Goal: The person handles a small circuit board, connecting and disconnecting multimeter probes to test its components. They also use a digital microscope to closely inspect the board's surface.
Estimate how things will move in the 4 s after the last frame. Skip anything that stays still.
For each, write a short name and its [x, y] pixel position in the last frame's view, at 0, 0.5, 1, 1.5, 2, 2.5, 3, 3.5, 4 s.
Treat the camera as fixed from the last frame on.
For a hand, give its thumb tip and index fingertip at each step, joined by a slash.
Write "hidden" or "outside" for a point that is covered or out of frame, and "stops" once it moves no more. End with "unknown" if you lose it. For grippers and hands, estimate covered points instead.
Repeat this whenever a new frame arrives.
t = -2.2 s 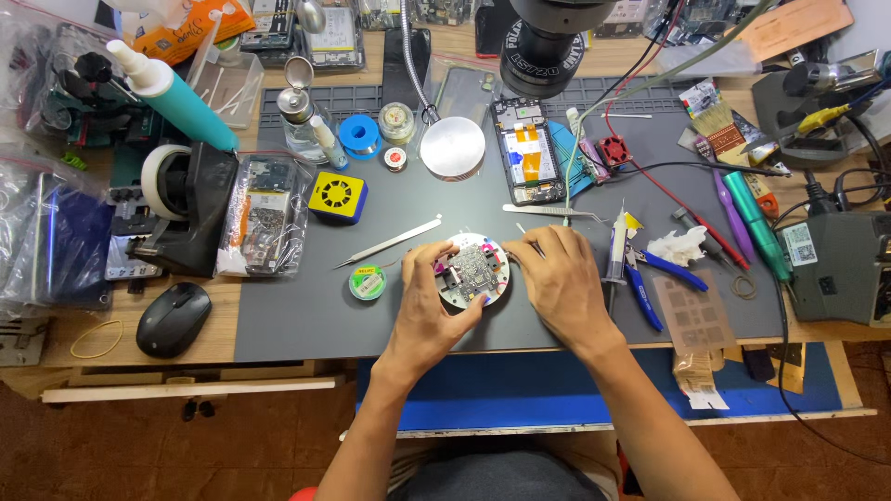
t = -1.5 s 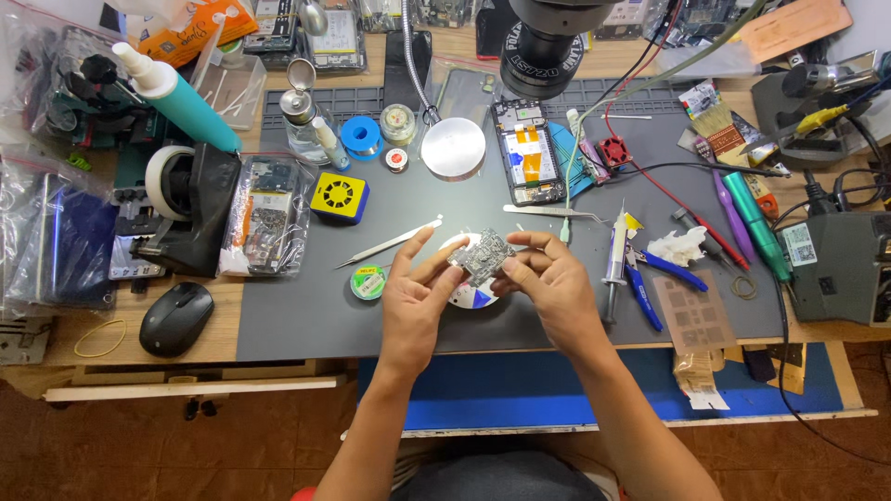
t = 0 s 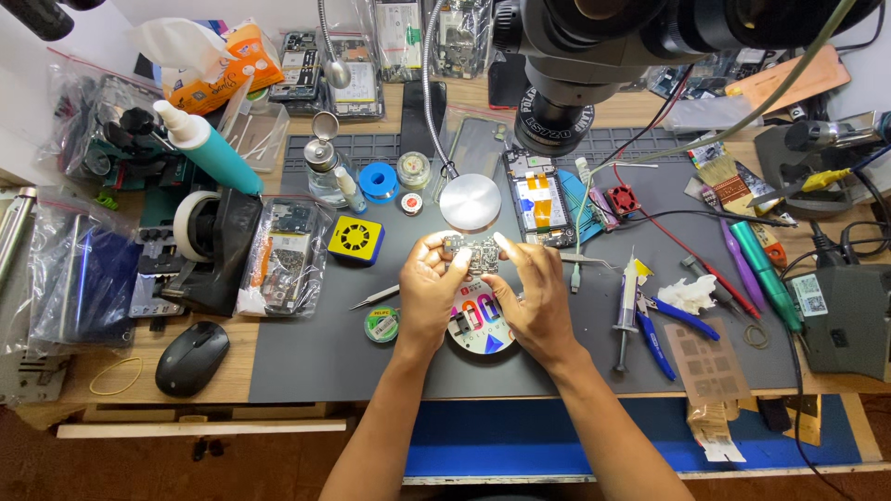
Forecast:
small dark circuit board: [475, 256] [475, 255] [476, 256] [477, 255] [480, 257] [509, 279] [615, 335] [873, 285] outside
left hand: [469, 252]/[458, 234] [455, 249]/[461, 230] [456, 249]/[459, 227] [453, 251]/[458, 228] [439, 250]/[458, 232] [510, 292]/[504, 267] [620, 350]/[604, 334] [871, 307]/[859, 265] outside
right hand: [484, 277]/[499, 240] [487, 279]/[503, 241] [487, 278]/[504, 240] [487, 279]/[508, 242] [495, 279]/[515, 239] [521, 297]/[538, 258] [729, 371]/[721, 351] outside outside

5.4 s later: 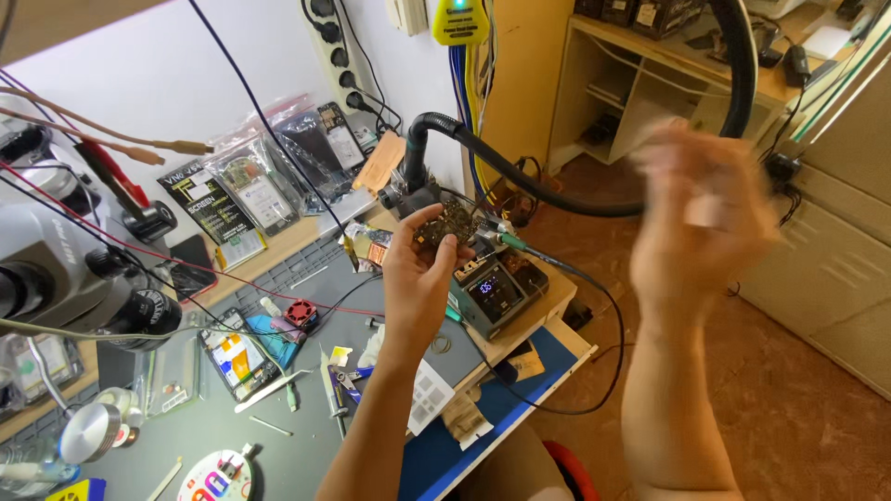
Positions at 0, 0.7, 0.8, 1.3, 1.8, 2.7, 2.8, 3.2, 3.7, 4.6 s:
small dark circuit board: [445, 225] [443, 202] [447, 196] [428, 226] [396, 329] [351, 381] [354, 381] [354, 386] [354, 387] [325, 375]
blue and yellow test cable bundle: [465, 118] [465, 118] [465, 118] [651, 58] [725, 344] [425, 258] [423, 259] [413, 261] [416, 259] [394, 251]
left hand: [446, 241]/[437, 208] [440, 207]/[435, 185] [443, 205]/[438, 180] [428, 232]/[423, 210] [390, 342]/[381, 310] [354, 396]/[346, 376] [359, 395]/[346, 378] [361, 394]/[342, 385] [365, 392]/[356, 375] [352, 367]/[340, 361]
right hand: [665, 142]/[654, 133] [512, 130]/[501, 108] [477, 132]/[472, 104] [639, 84]/[642, 95] [751, 285]/[773, 286] [413, 341]/[411, 308] [411, 345]/[409, 311] [404, 353]/[402, 319] [401, 353]/[402, 316] [364, 362]/[371, 319]

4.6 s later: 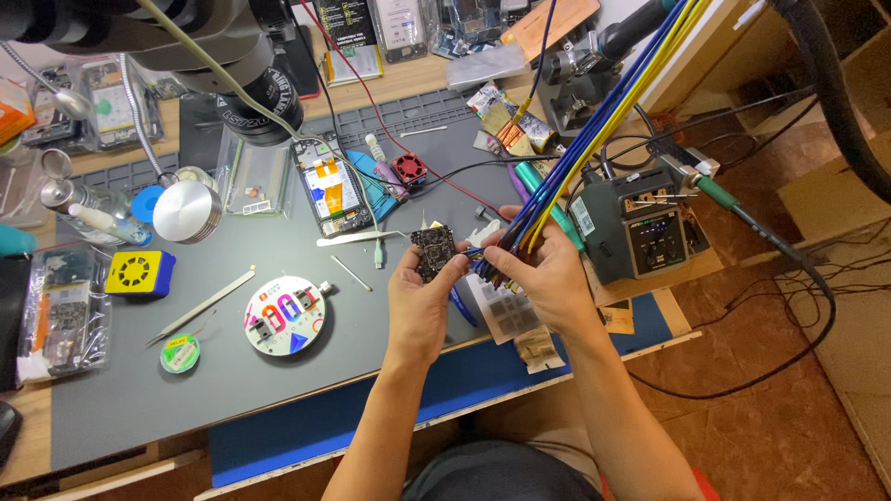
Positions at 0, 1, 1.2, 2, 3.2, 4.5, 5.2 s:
small dark circuit board: [434, 250] [438, 257] [438, 256] [437, 260] [440, 258] stops
left hand: [469, 255]/[453, 241] [463, 260]/[452, 252] [464, 261]/[452, 251] [467, 264]/[455, 253] [471, 258]/[454, 250] [461, 271]/[458, 251] [459, 269]/[459, 252]
right hand: [484, 255]/[503, 209] [492, 254]/[514, 212] [491, 257]/[514, 213] [491, 264]/[512, 220] [484, 268]/[479, 249] stops

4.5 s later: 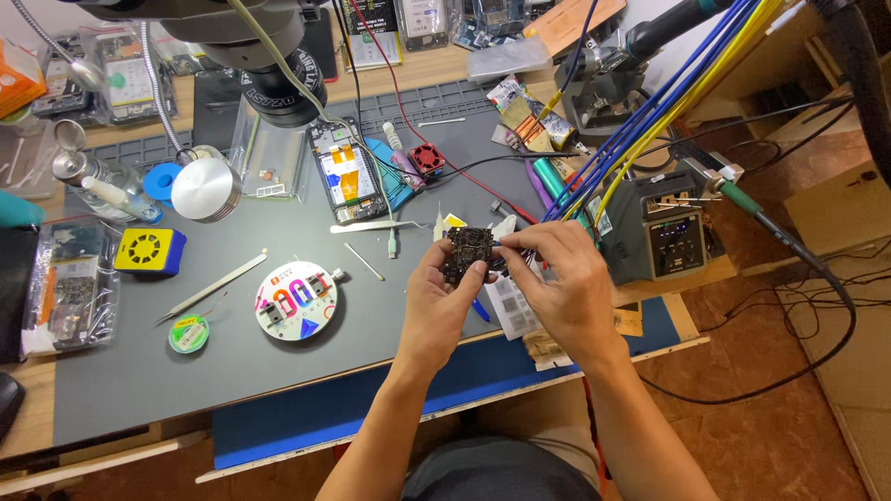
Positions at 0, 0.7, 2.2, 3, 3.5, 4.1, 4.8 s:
small dark circuit board: [469, 253] [465, 252] [477, 262] [463, 256] [444, 252] [438, 248] [445, 243]
left hand: [481, 262]/[477, 242] [478, 260]/[479, 243] [492, 267]/[492, 250] [479, 257]/[483, 247] [475, 250]/[465, 240] [473, 247]/[461, 237] [479, 239]/[467, 235]
right hand: [503, 244]/[502, 244] [505, 238]/[502, 239] [507, 254]/[505, 255] [513, 260]/[508, 252] [596, 251]/[596, 233] [526, 247]/[517, 239] [517, 276]/[520, 259]

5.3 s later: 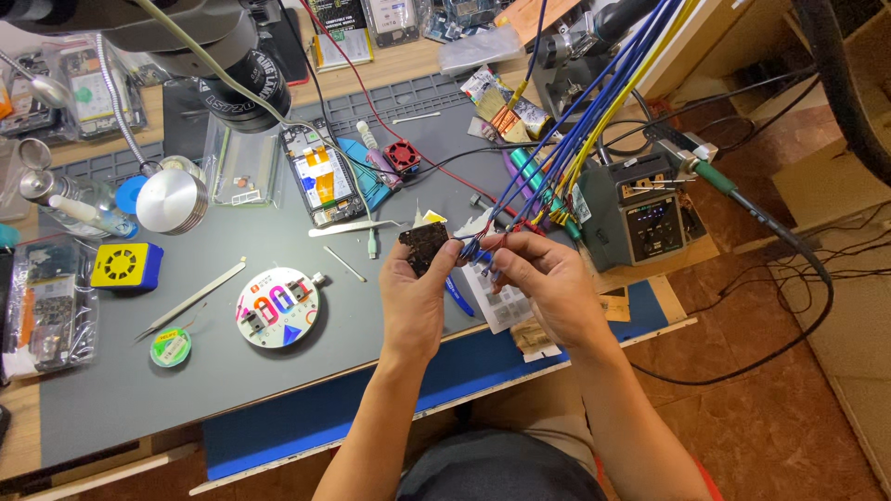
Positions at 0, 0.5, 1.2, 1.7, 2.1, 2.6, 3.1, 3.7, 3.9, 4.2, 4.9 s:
small dark circuit board: [425, 246] [429, 248] [415, 250] [443, 256] [445, 255] [453, 254] [464, 258] stops
blue and yellow test cable bundle: [583, 136] [583, 136] [589, 132] [595, 130] [602, 122] [607, 117] stops
left hand: [458, 240]/[447, 234] [461, 243]/[453, 238] [449, 244]/[443, 239] [477, 257]/[464, 246] [475, 257]/[461, 244] [470, 259]/[476, 250] [479, 267]/[486, 246] stops
right hand: [498, 251]/[489, 241] [501, 246]/[500, 258] [504, 243]/[498, 249] [500, 246]/[498, 254] [488, 255]/[478, 243] [493, 251]/[493, 245] stops

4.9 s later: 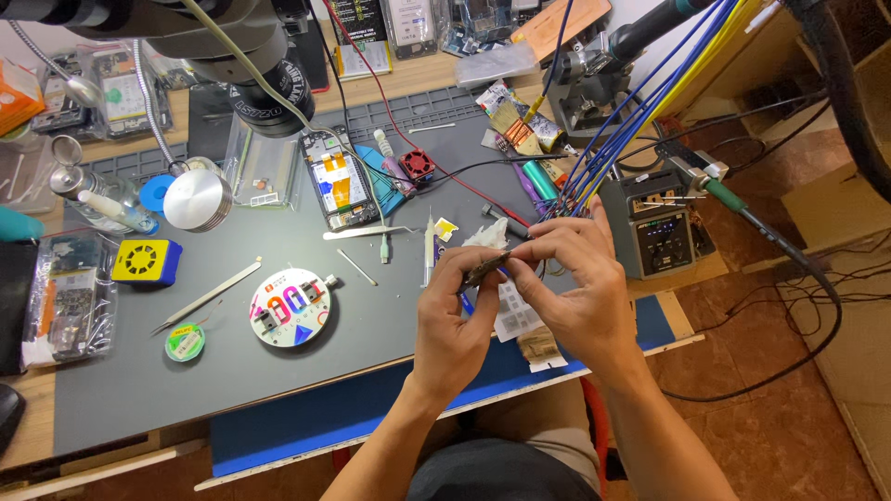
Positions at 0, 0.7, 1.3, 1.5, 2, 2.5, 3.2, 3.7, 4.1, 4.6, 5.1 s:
small dark circuit board: [482, 269] [482, 262] [481, 262] [481, 265] [482, 269] [475, 261] [478, 267] [450, 247] [477, 241] [503, 219] [492, 226]
blue and yellow test cable bundle: [626, 128] [696, 57] [707, 51] [707, 52] [691, 60] [704, 51] [695, 58] [694, 57] [665, 89] stops
left hand: [494, 275]/[502, 255] [493, 265]/[500, 246] [490, 259]/[495, 245] [493, 262]/[497, 249] [489, 264]/[500, 255] [490, 257]/[488, 247] [489, 267]/[496, 254] [461, 246]/[462, 236] [452, 244]/[456, 232] [481, 248]/[477, 220] [467, 242]/[473, 222]
right hand: [508, 261]/[511, 255] [510, 257]/[517, 254] [515, 259]/[525, 262] [517, 262]/[526, 268] [512, 266]/[518, 264] [513, 260]/[523, 266] [507, 266]/[519, 270] [513, 270]/[517, 256] [519, 257]/[514, 243] [507, 241]/[506, 236] [534, 235]/[532, 223]

